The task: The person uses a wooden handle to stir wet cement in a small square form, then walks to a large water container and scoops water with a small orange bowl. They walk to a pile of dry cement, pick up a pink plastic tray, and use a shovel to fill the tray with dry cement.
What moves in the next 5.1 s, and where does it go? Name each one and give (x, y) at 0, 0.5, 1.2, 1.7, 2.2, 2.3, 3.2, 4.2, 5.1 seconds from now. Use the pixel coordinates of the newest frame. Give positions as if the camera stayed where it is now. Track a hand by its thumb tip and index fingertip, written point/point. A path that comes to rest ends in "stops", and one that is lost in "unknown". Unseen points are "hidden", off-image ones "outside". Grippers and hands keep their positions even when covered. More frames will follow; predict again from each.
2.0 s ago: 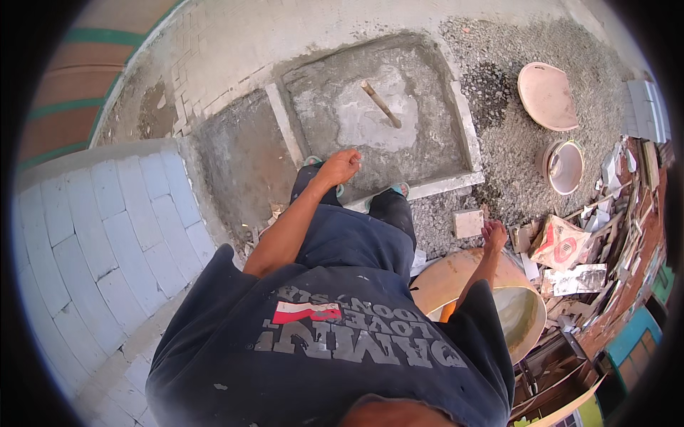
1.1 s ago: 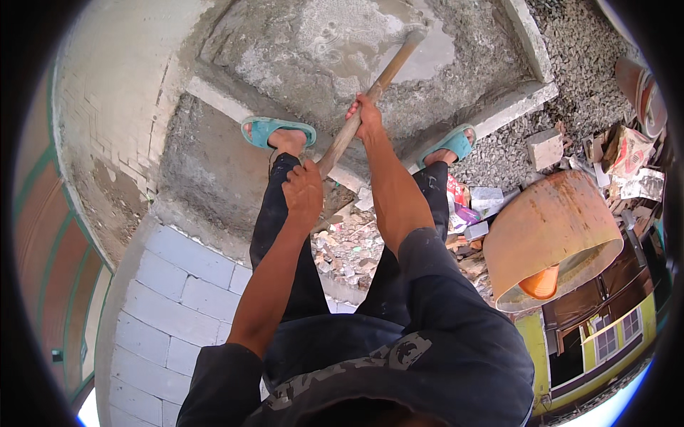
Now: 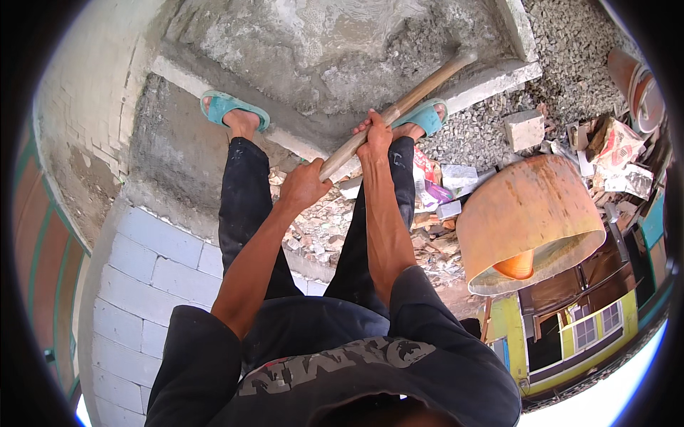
wooden-handled hoe: (404, 105) (472, 92) (482, 61) (441, 70) (428, 70) (420, 79) (322, 114) (162, 82) (299, 141)
left hand: (329, 182)/(321, 170) (426, 155)/(421, 142) (405, 108)/(401, 96) (353, 127)/(350, 112) (370, 131)/(367, 120) (340, 143)/(340, 129) (256, 204)/(253, 190) (228, 138)/(224, 137) (299, 261)/(291, 240)
right hand: (371, 110)/(373, 116) (451, 92)/(451, 98) (458, 61)/(458, 66) (411, 72)/(414, 76) (411, 78)/(412, 84) (392, 87)/(394, 90) (302, 127)/(306, 130) (216, 82)/(217, 83) (308, 160)/(314, 160)

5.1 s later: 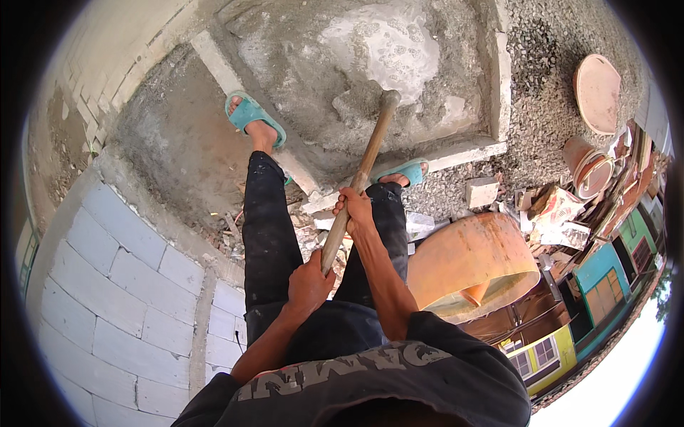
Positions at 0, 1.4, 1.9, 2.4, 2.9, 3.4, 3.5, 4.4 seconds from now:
wooden-handled hoe: (363, 174) (275, 79) (281, 94) (324, 156) (372, 169) (421, 143) (398, 121) (270, 87)
left hand: (330, 270)/(320, 253) (309, 150)/(304, 152) (316, 168)/(312, 171) (324, 254)/(311, 249) (292, 225)/(291, 210) (317, 206)/(315, 194) (313, 203)/(309, 191) (278, 167)/(273, 168)
right hand: (341, 188)/(345, 190) (279, 99)/(283, 103) (275, 106)/(281, 110) (321, 120)/(322, 132) (372, 158)/(373, 157) (406, 139)/(413, 136) (390, 115)/(395, 112) (267, 76)/(268, 81)

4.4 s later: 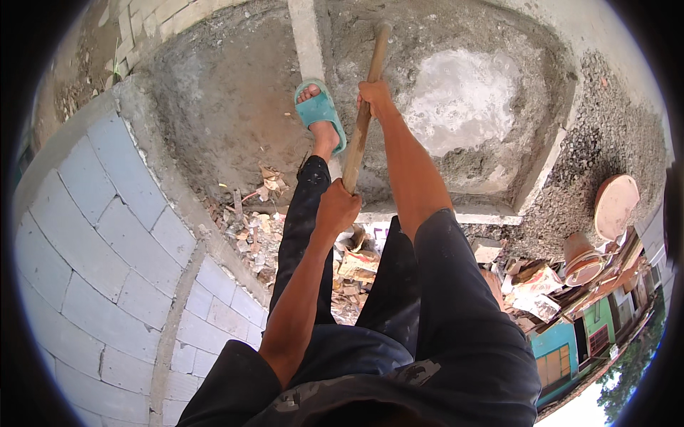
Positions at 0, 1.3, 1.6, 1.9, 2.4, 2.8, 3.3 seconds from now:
wooden-handled hoe: (367, 105) (528, 183) (469, 140) (384, 120) (389, 196) (412, 201) (449, 230)
left hand: (355, 197)/(345, 193) (433, 223)/(430, 210) (408, 223)/(402, 215) (386, 210)/(380, 207) (410, 270)/(400, 267) (385, 295)/(378, 292) (367, 289)/(364, 281)
right hand: (358, 85)/(358, 92) (524, 173)/(528, 175) (470, 114)/(475, 116) (373, 88)/(376, 92) (375, 168)/(379, 170) (404, 206)/(406, 206) (442, 230)/(441, 234)

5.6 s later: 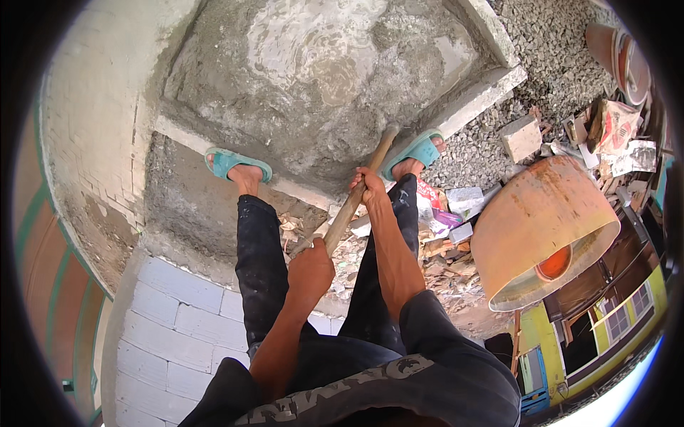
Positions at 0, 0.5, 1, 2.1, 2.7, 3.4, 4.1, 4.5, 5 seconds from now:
wooden-handled hoe: (358, 192) (357, 120) (441, 105) (351, 192) (350, 115) (361, 63) (199, 77) (211, 104) (202, 95)
left hand: (327, 259)/(320, 248) (281, 211)/(276, 197) (366, 199)/(360, 184) (337, 263)/(325, 257) (291, 210)/(285, 198) (304, 184)/(294, 173) (194, 157)/(191, 152) (238, 179)/(233, 177) (261, 195)/(252, 192)
right hand: (357, 167)/(359, 171) (343, 114)/(352, 117) (433, 91)/(439, 96) (343, 179)/(344, 183) (346, 103)/(354, 106) (334, 71)/(346, 67) (205, 60)/(208, 60) (214, 92)/(218, 91) (199, 102)/(205, 96)

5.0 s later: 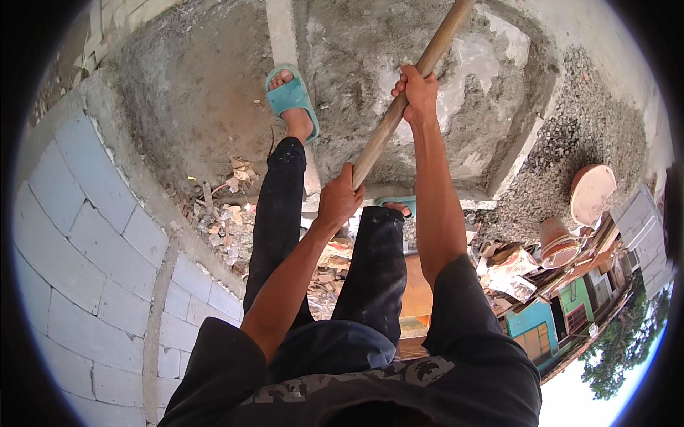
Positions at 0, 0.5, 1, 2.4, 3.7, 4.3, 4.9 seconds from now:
wooden-handled hoe: (419, 73) (353, 107) (384, 167) (388, 212) (497, 143) (385, 87) (347, 183)
left hand: (362, 186)/(353, 174) (366, 200)/(358, 197) (379, 274)/(369, 261) (401, 296)/(392, 289) (395, 176)/(398, 166) (364, 181)/(356, 176) (368, 259)/(362, 259)
right hand: (403, 66)/(411, 70) (346, 96)/(350, 100) (371, 171)/(377, 173) (375, 197)/(376, 202) (480, 133)/(484, 135) (376, 67)/(381, 68) (338, 178)/(344, 175)

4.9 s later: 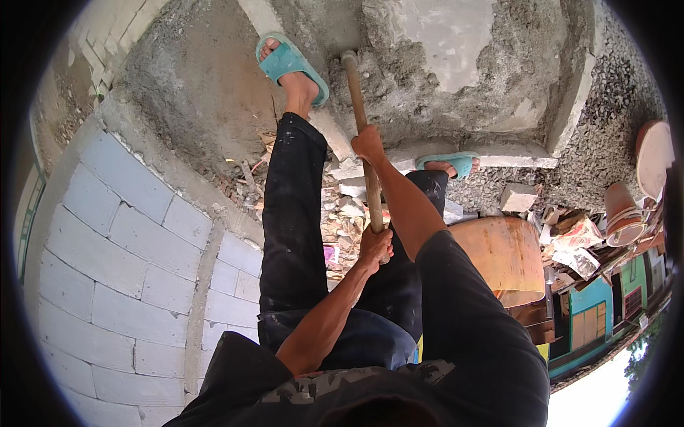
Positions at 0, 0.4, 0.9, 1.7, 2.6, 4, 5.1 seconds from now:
wooden-handled hoe: (366, 144) (390, 168) (413, 149) (480, 176) (390, 176) (481, 169) (374, 137)
left hand: (393, 231)/(387, 231) (418, 247)/(411, 246) (342, 236)/(337, 226) (406, 220)/(401, 209) (364, 253)/(351, 243) (422, 206)/(418, 193) (311, 175)/(308, 168)
right hand: (358, 140)/(366, 136) (375, 147)/(376, 156) (395, 151)/(399, 152) (472, 166)/(472, 169) (384, 152)/(380, 157) (470, 158)/(467, 161) (387, 111)/(381, 117)

